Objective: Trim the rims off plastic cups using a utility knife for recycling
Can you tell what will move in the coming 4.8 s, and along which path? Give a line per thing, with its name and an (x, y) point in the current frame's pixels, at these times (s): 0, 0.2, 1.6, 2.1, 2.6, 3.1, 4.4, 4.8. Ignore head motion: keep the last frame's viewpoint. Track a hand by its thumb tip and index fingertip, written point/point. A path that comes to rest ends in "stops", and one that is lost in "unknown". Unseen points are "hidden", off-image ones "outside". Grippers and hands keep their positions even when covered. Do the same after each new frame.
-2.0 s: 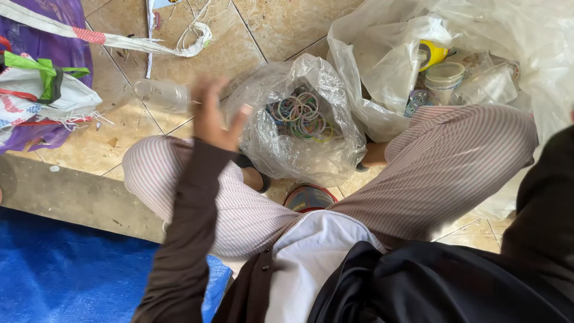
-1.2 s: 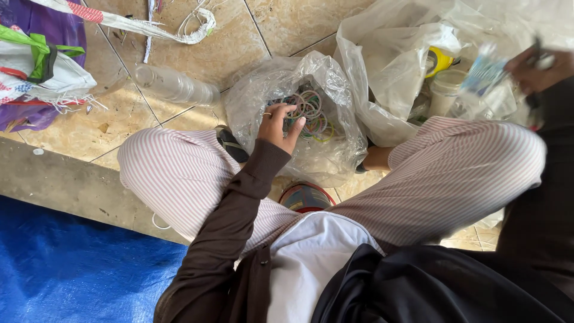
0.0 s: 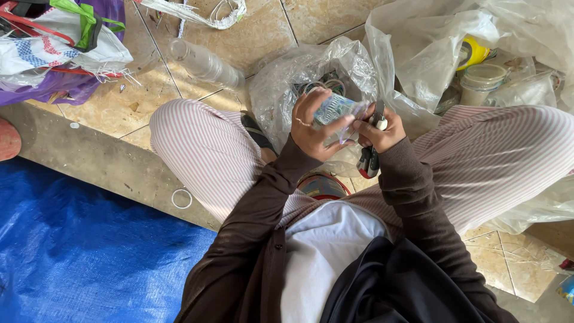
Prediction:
clear plastic cup with blue label and purple rim: (337, 111) (340, 113) (323, 133) (318, 141) (317, 145) (316, 148) (321, 140) (320, 142)
black and red utility knife: (374, 142) (375, 143) (350, 126) (344, 127) stops
left hand: (360, 140)/(350, 114) (361, 129)/(357, 128) (323, 105)/(321, 111) (325, 109)/(320, 117) (327, 114)/(320, 123) (325, 115)/(318, 124) (327, 114)/(326, 120) (327, 119)/(323, 121)
right hand: (359, 123)/(364, 120) (362, 122)/(366, 120) (347, 131)/(352, 120) (344, 133)/(349, 127) (347, 134)/(349, 132) (341, 139)/(340, 126) (346, 131)/(335, 118) (345, 130)/(335, 123)

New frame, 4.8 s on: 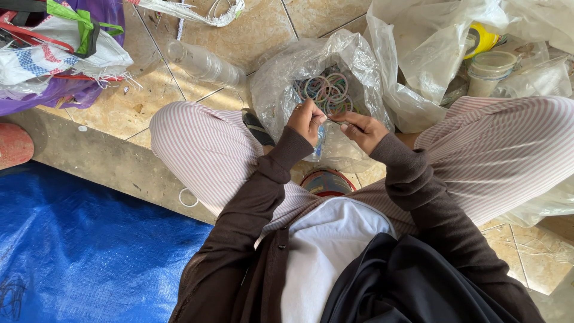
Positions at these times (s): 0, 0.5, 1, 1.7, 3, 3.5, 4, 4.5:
clear plastic cup with blue label and purple rim: (318, 138) (321, 140) (321, 136) (318, 138) (325, 128) (319, 136) (324, 142) (323, 142)
right hand: (343, 125)/(333, 118) (339, 131)/(330, 121) (345, 122)/(329, 109) (347, 121)/(331, 112) (338, 131)/(348, 115) (347, 134)/(347, 129) (352, 134)/(351, 129) (345, 137)/(346, 123)

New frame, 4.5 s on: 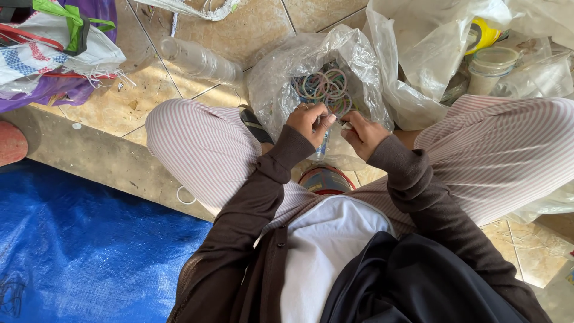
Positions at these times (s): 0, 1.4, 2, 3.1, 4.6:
clear plastic cup with blue label and purple rim: (322, 140) (323, 115) (322, 118) (320, 121) (320, 124)
left hand: (333, 115)/(324, 124) (346, 132)/(326, 100) (339, 139)/(328, 105) (333, 142)/(329, 114) (327, 151)/(330, 118)
right hand: (344, 135)/(345, 120) (346, 132)/(344, 108) (345, 137)/(344, 109) (343, 137)/(339, 107) (345, 139)/(340, 112)

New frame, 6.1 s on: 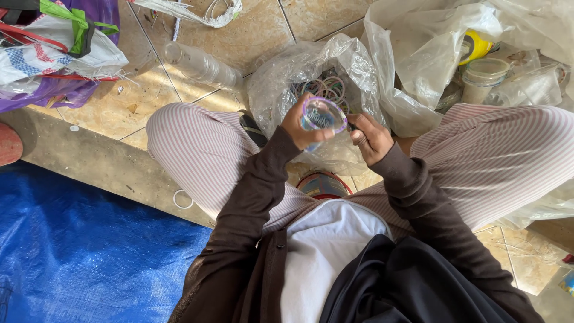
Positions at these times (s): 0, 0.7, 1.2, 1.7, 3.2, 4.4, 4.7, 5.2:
left hand: (335, 133)/(327, 107) (332, 136)/(327, 107) (333, 146)/(332, 116) (330, 136)/(329, 110) (340, 135)/(323, 105) (330, 141)/(328, 115) (345, 136)/(317, 97) (336, 143)/(326, 109)
right hand: (352, 132)/(342, 121) (344, 134)/(340, 102) (346, 138)/(341, 115) (353, 136)/(344, 109) (347, 138)/(341, 112) (344, 136)/(338, 118) (342, 125)/(342, 110) (347, 143)/(342, 118)

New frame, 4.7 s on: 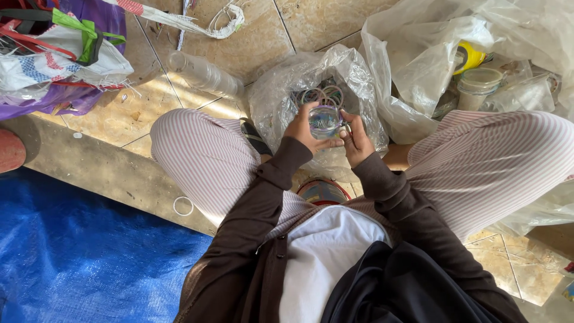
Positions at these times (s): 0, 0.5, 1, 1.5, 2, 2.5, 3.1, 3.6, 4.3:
left hand: (344, 140)/(317, 102) (335, 147)/(326, 114) (331, 156)/(329, 126) (327, 140)/(322, 115) (326, 150)/(327, 127) (331, 135)/(319, 108) (326, 142)/(327, 119) (320, 140)/(321, 114) (327, 151)/(329, 125)
right hand: (342, 130)/(341, 115) (346, 148)/(341, 123) (345, 149)/(341, 133) (345, 146)/(341, 117) (346, 147)/(342, 128) (341, 141)/(340, 119) (343, 146)/(340, 127) (349, 146)/(341, 120) (348, 146)/(342, 130)

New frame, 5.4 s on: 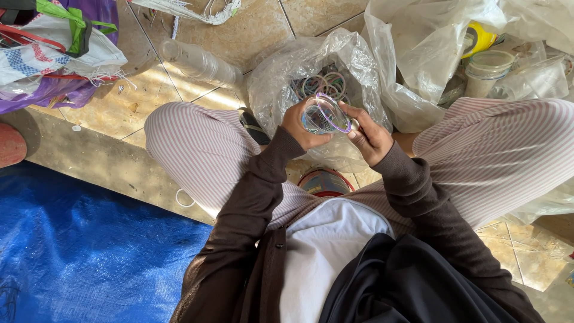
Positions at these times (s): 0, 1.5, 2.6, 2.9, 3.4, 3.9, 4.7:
clear plastic cup with blue label and purple rim: (321, 116) (322, 112) (323, 118) (324, 123) (323, 122) (322, 125) (327, 128)
black and red utility knife: (354, 127) (355, 127) (358, 130) (358, 131) (357, 130) (355, 134) (360, 144)
left hand: (328, 136)/(327, 111) (329, 132)/(325, 100) (333, 143)/(331, 113) (333, 148)/(336, 119) (335, 148)/(337, 120) (331, 151)/(336, 126) (332, 156)/(339, 124)

